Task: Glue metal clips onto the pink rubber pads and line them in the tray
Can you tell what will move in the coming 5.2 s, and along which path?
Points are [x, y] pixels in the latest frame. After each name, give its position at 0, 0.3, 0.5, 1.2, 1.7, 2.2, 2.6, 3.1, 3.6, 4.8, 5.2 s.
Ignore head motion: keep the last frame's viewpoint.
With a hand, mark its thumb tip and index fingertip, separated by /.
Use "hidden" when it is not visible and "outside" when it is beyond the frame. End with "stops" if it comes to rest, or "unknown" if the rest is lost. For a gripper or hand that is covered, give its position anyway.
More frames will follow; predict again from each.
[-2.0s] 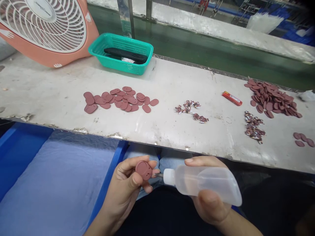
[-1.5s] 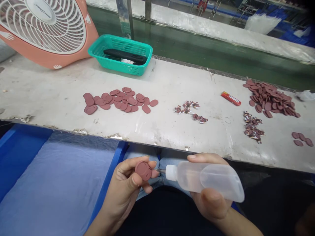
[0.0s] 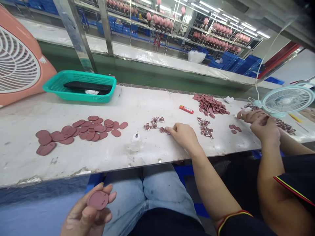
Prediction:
pink oval rubber pad: hidden [99, 199] [102, 196] [120, 201] [119, 203] [118, 203] [116, 204] [113, 205] [105, 209] [39, 193] hidden
small metal clip: [167, 132] [168, 132] [173, 132] [126, 194] [124, 203] [122, 207] [120, 209] [117, 211] [111, 207] [24, 207] hidden
right hand: [169, 128]/[174, 133] [169, 133]/[169, 132] [171, 134]/[172, 135] [128, 200]/[122, 196] [128, 206]/[118, 208] [126, 208]/[116, 212] [125, 206]/[116, 212] [121, 208]/[112, 215] [114, 216]/[103, 203] outside/[86, 235] [120, 205]/[110, 206]

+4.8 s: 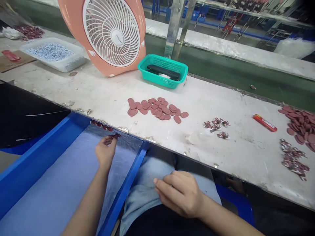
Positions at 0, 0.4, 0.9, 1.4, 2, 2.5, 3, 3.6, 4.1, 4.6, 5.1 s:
translucent glue bottle: [198, 138] [198, 138] [198, 138] [200, 138] [193, 157] [207, 163] [203, 159] [245, 194] [241, 190] [243, 191] [223, 162]
pink oval rubber pad: [133, 112] [133, 112] [133, 112] [149, 137] [177, 180] [184, 175] [165, 163] [172, 166] stops
left hand: [117, 136]/[114, 137] [114, 131]/[110, 131] [110, 122]/[97, 113] [142, 131]/[137, 112] [169, 179]/[175, 184] [180, 177]/[181, 162] [170, 163]/[168, 156] [180, 169]/[176, 157] stops
right hand: [160, 188]/[156, 183] [175, 178]/[169, 174] [204, 152]/[226, 139] [197, 144]/[201, 135] [180, 169]/[177, 158] [191, 166]/[194, 157] [198, 168]/[206, 153] [246, 208]/[229, 176] [232, 200]/[232, 174] [231, 201]/[234, 173] unknown

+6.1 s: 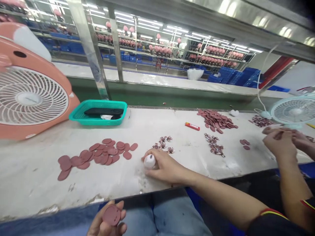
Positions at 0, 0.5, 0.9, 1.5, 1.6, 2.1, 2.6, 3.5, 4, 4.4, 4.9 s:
small metal clip: hidden [169, 106] [170, 103] outside outside outside outside outside outside outside outside
right hand: [151, 175]/[146, 158] [164, 99]/[165, 99] [169, 101]/[168, 104] outside outside outside outside outside outside outside outside

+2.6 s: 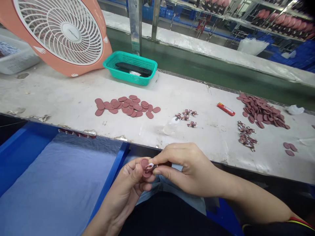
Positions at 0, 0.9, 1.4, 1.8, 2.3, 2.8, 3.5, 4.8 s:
pink oval rubber pad: [146, 167] [145, 172] [140, 180] [142, 183] [142, 183] [138, 179] [143, 160] [135, 155]
small metal clip: [151, 168] [152, 182] [151, 198] [150, 201] [150, 201] [145, 197] [147, 165] [138, 160]
left hand: [145, 162]/[150, 163] [145, 177]/[149, 169] [146, 188]/[145, 172] [153, 196]/[147, 175] [152, 197]/[145, 175] [149, 188]/[144, 172] [145, 159]/[146, 157] [125, 157]/[138, 157]
right hand: [155, 170]/[149, 167] [158, 182]/[149, 181] [160, 194]/[150, 189] [159, 198]/[151, 194] [157, 197]/[150, 193] [156, 194]/[144, 191] [151, 167]/[146, 168] [140, 164]/[134, 158]

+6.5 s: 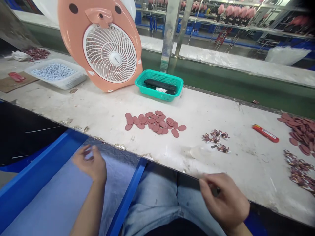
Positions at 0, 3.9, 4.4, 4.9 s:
translucent glue bottle: [201, 151] outside [271, 234] hidden
pink oval rubber pad: [130, 120] [197, 201] [194, 201] [194, 202]
left hand: [96, 145]/[88, 143] [196, 205]/[195, 186] [193, 205]/[192, 186] [193, 208]/[191, 187]
right hand: [200, 178]/[202, 173] outside/[247, 210] outside/[248, 208] unknown

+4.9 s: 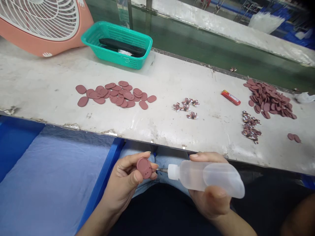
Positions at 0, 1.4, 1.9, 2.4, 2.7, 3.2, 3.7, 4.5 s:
pink oval rubber pad: [144, 168] hidden [129, 157] [140, 172] [140, 173] [139, 174] [137, 175] [137, 171]
small metal clip: hidden [195, 100] [202, 102] [150, 167] [149, 172] [145, 177] [141, 185] [141, 178]

